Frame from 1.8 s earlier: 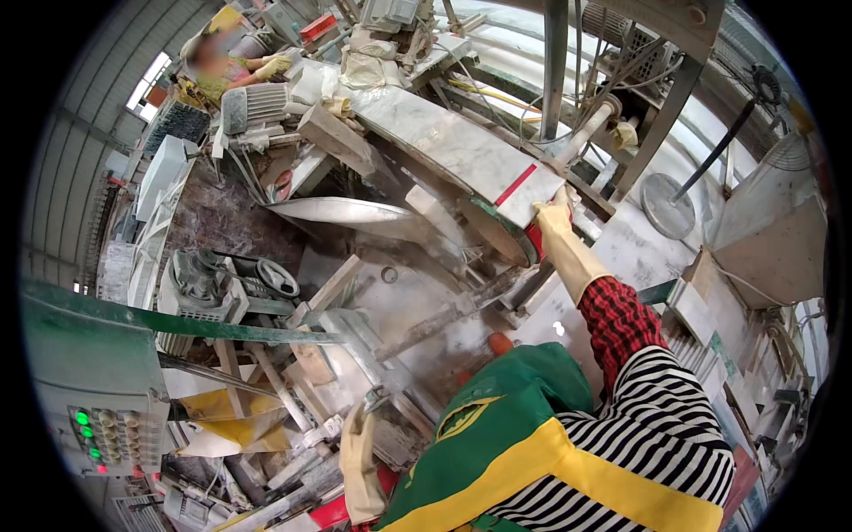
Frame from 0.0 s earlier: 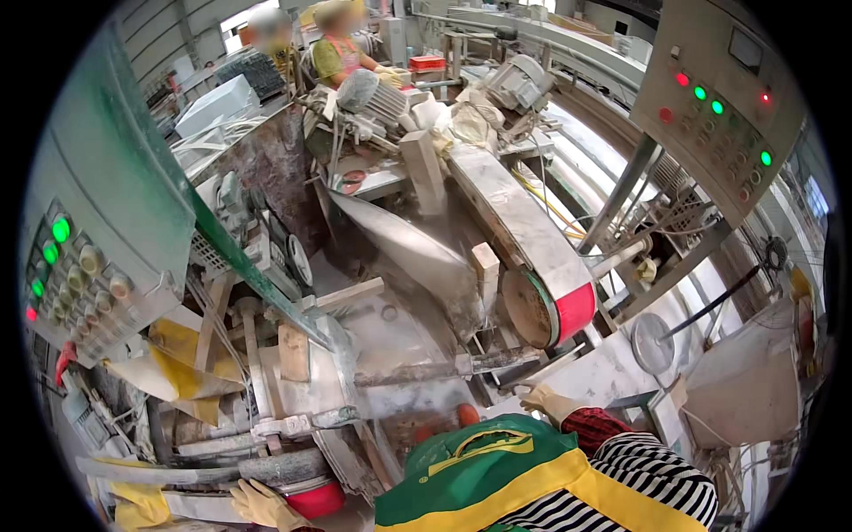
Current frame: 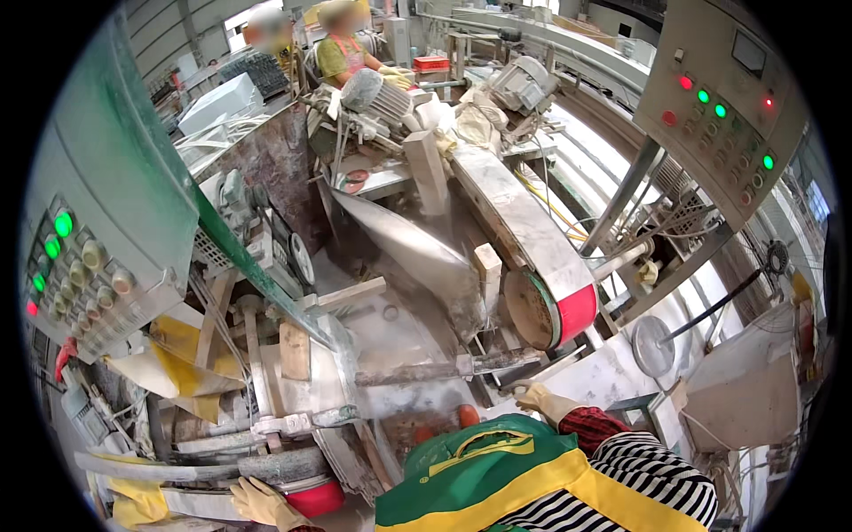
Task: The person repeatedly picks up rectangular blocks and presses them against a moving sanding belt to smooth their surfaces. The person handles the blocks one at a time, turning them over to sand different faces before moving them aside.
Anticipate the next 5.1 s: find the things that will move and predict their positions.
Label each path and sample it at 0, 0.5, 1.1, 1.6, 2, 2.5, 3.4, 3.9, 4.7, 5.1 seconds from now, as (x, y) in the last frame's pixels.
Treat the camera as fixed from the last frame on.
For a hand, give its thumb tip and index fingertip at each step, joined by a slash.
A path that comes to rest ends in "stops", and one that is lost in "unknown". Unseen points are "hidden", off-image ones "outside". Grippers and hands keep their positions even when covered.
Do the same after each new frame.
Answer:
white rectangular marble tile: hidden hidden (260, 502) (260, 502) (260, 502) (248, 500) (414, 358) (584, 295) (586, 288) (575, 276)
left hand: (252, 481)/(239, 482) (256, 474)/(244, 475) (260, 474)/(247, 476) (265, 473)/(250, 475) (269, 473)/(254, 475) (250, 485)/(231, 493) (430, 396)/(417, 364) (284, 439)/(263, 427) (272, 476)/(238, 472) (239, 474)/(219, 471)
right hand: (511, 397)/(510, 389) (500, 403)/(496, 389) (506, 408)/(502, 395) (505, 410)/(501, 397) (506, 410)/(502, 397) (503, 406)/(498, 394) (411, 384)/(406, 354) (575, 310)/(592, 296) (571, 296)/(591, 295) (568, 332)/(582, 323)

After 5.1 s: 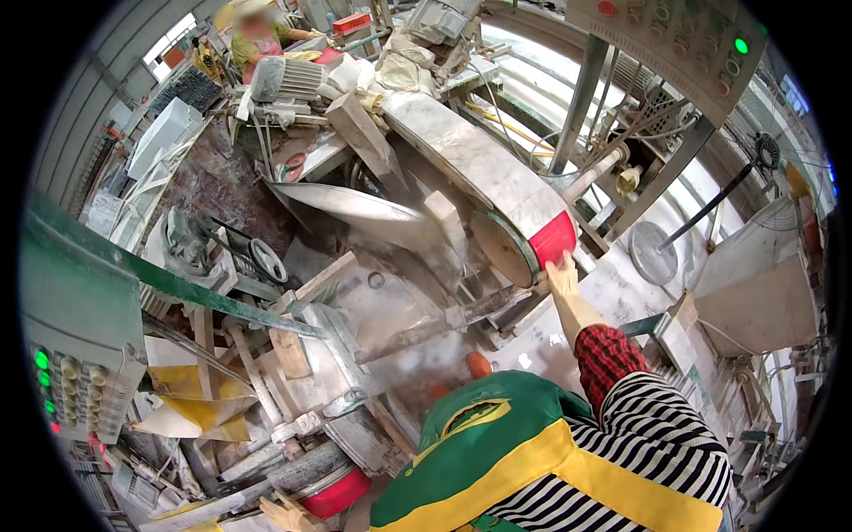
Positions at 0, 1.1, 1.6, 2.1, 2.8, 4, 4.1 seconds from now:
white rectangular marble tile: hidden hidden hidden (295, 517) (295, 517) (309, 504) (315, 501)
left hand: (277, 492)/(260, 496) (288, 494)/(278, 498) (291, 494)/(281, 499) (294, 492)/(283, 497) (298, 490)/(285, 495) (322, 492)/(299, 508) (329, 492)/(304, 507)
right hand: (546, 261)/(559, 247) (501, 349)/(495, 338) (506, 353)/(498, 339) (507, 355)/(502, 340) (506, 357)/(498, 344) (494, 366)/(486, 352) (491, 365)/(484, 352)

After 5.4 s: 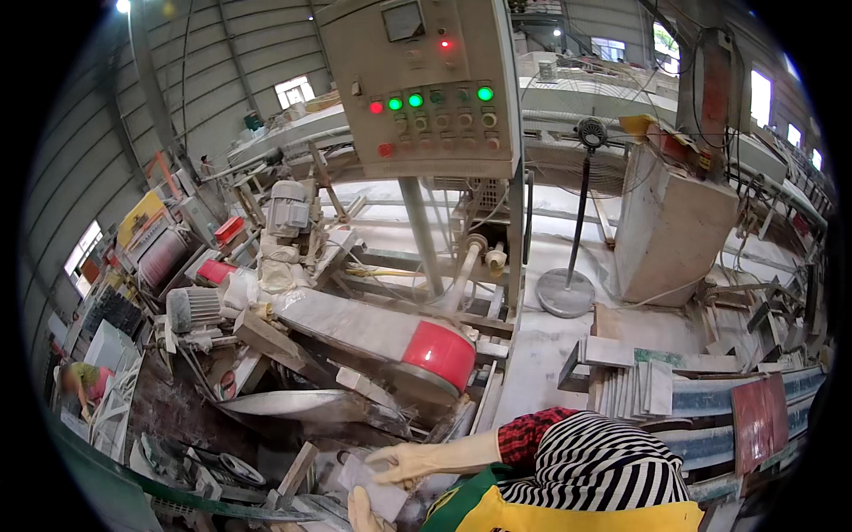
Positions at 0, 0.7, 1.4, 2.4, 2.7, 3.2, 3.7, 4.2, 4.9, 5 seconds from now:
white rectangular marble tile: (373, 485) (385, 459) (415, 339) (396, 339) stops
white rectangular marble tile: hidden hidden hidden hidden hidden hidden outside (364, 496) (360, 482) (368, 472)
left hand: (365, 506)/(368, 493) (385, 486)/(368, 468) outside outside unknown
right hand: (378, 483)/(368, 460) (394, 469)/(374, 457) (421, 359)/(433, 334) (444, 453)/(431, 440) (473, 442)/(468, 441) (441, 480)/(430, 474) (400, 526)/(391, 526) (383, 504)/(374, 497) (398, 496)/(379, 480) (396, 486)/(378, 474)

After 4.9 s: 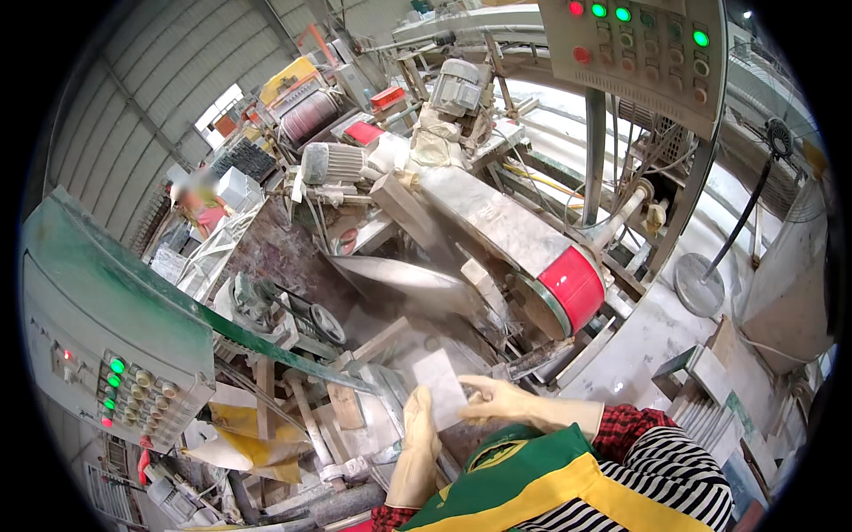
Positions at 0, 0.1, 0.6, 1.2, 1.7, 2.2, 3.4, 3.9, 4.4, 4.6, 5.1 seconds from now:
white rectangular marble tile: (441, 388) (454, 383) (459, 357) (558, 264) (549, 262) (542, 262) (542, 254) stops
white rectangular marble tile: hidden hidden (295, 531) (295, 531) (295, 531) (295, 531) (357, 502) (428, 397) (439, 397) (423, 385) (448, 383)
left hand: (424, 389)/(434, 382) (444, 392)/(449, 380) (469, 398)/(467, 379) (371, 460)/(367, 454) (352, 486)/(349, 482) (317, 511)/(303, 509) (376, 499)/(354, 496) (430, 410)/(426, 394) (423, 395)/(442, 394) (409, 391)/(426, 387) (428, 387)/(435, 384)
right hand: (464, 412)/(456, 387) (469, 401)/(458, 380) (486, 382)/(480, 357) (561, 283)/(581, 263) (556, 283)/(574, 273) (557, 295)/(557, 275) (482, 422)/(475, 413) (448, 401)/(442, 376) (449, 370)/(453, 359) (455, 411)/(453, 383) (469, 405)/(458, 380)

